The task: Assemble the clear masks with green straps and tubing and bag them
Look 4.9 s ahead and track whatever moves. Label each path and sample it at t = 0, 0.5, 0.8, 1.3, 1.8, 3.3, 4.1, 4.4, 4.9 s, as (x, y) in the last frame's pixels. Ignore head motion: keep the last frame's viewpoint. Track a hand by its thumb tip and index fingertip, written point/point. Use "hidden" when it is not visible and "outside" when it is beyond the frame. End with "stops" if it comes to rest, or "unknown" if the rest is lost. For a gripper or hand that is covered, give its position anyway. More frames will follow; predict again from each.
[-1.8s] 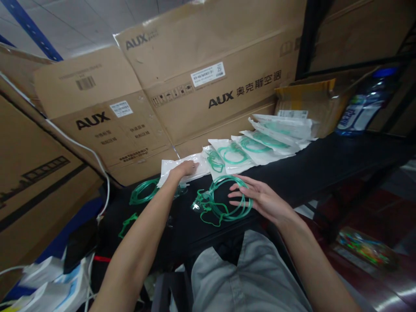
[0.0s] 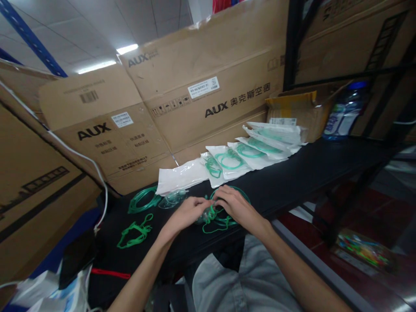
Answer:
coil of green tubing: (230, 204) (234, 200) (228, 205) (230, 204) (230, 204) (142, 182) (141, 199) stops
clear oxygen mask: (208, 211) (189, 214) (191, 222) (199, 220) (199, 220) (199, 220) (198, 221) (198, 208) (203, 205)
green elastic strap: (218, 221) (202, 209) (199, 212) (200, 213) (200, 213) (200, 213) (199, 212) (200, 211) (207, 215)
left hand: (212, 201)/(211, 212) (195, 209)/(192, 209) (194, 200)/(197, 210) (194, 187)/(196, 190) (207, 199)/(206, 200) (131, 182)/(132, 190) (177, 207)/(176, 218) (189, 208)/(194, 202) (196, 201)/(205, 197)
right hand: (217, 200)/(215, 205) (223, 194)/(218, 200) (216, 201)/(212, 202) (239, 191)/(238, 186) (241, 193)/(237, 190) (234, 180)/(235, 172) (204, 202)/(202, 201) (203, 206)/(202, 201) (205, 206)/(201, 201)

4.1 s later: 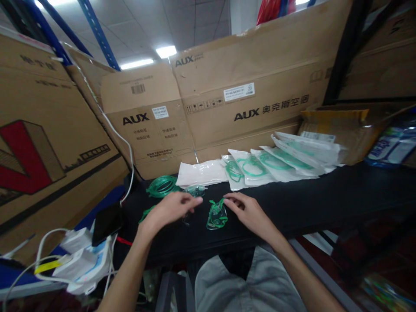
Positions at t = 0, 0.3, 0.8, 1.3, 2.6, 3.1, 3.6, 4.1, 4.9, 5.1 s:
clear oxygen mask: (216, 218) (217, 205) (224, 203) (228, 196) (238, 198) (241, 200) (238, 201) (237, 203) (238, 203) (236, 206)
green elastic strap: (218, 209) (219, 209) (227, 213) (229, 210) (243, 219) (235, 217) (236, 220) (227, 216) stops
left hand: (200, 199)/(195, 209) (209, 203)/(213, 199) (219, 197)/(229, 196) (228, 207)/(235, 205) (233, 211)/(235, 210) (219, 205)/(221, 206) (232, 213)/(234, 214) (218, 201)/(221, 197) (220, 205)/(223, 199) (226, 207)/(229, 204)
right hand: (226, 201)/(222, 200) (226, 203)/(223, 199) (229, 204)/(224, 199) (233, 199)/(231, 195) (235, 203)/(235, 196) (238, 202)/(238, 195) (235, 205)/(236, 198) (237, 206)/(234, 198) (237, 208)/(233, 198) (235, 213)/(230, 201)

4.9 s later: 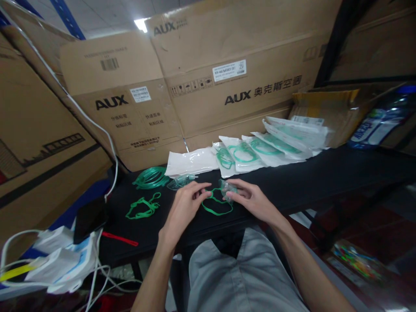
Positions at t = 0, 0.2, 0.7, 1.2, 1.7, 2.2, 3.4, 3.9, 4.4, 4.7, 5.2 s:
clear oxygen mask: (228, 190) (225, 193) (242, 178) (235, 182) (223, 192) (221, 196) (230, 192) (228, 193) (225, 195) (226, 196) (231, 203)
green elastic strap: (217, 203) (217, 204) (189, 192) (150, 201) (147, 205) stops
left hand: (210, 193)/(213, 187) (216, 195)/(219, 192) (181, 179)/(182, 180) (135, 201)/(137, 200) (203, 188)/(206, 195) (215, 195)/(222, 197) (224, 195)/(222, 194) (223, 194)/(224, 196) (222, 193)/(223, 196) (224, 193)/(224, 195) (225, 202)/(228, 188)
right hand: (226, 196)/(223, 185) (225, 201)/(220, 188) (239, 178)/(241, 171) (232, 184)/(231, 176) (223, 199)/(220, 186) (223, 196)/(217, 188) (227, 189)/(224, 183) (225, 191)/(222, 184) (226, 193)/(219, 187) (228, 192)/(218, 187) (226, 195)/(220, 192)

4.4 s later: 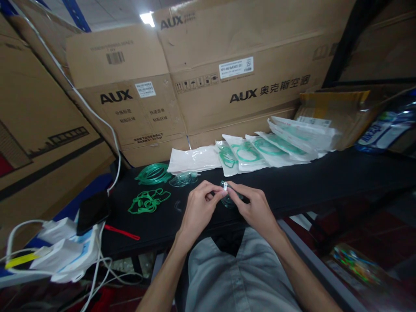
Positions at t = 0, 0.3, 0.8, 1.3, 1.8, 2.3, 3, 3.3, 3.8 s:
clear oxygen mask: (228, 193) (229, 194) (234, 201) (232, 202) (232, 201) (231, 198) (198, 172) (189, 177) (187, 178)
small metal nose clip: (225, 186) (226, 186) (223, 193) (220, 198) (219, 200) (202, 202) (179, 205) stops
left hand: (225, 192)/(225, 194) (227, 192)/(227, 194) (228, 200)/(231, 186) (221, 205)/(224, 194) (222, 205)/(227, 194) (186, 207)/(188, 203) (183, 176)/(187, 172) stops
right hand: (229, 191)/(222, 185) (231, 190)/(221, 185) (229, 193)/(223, 190) (225, 199)/(225, 197) (227, 202)/(223, 198) (230, 197)/(226, 195) (203, 175)/(200, 166) (196, 181)/(191, 173) (195, 183)/(190, 174)

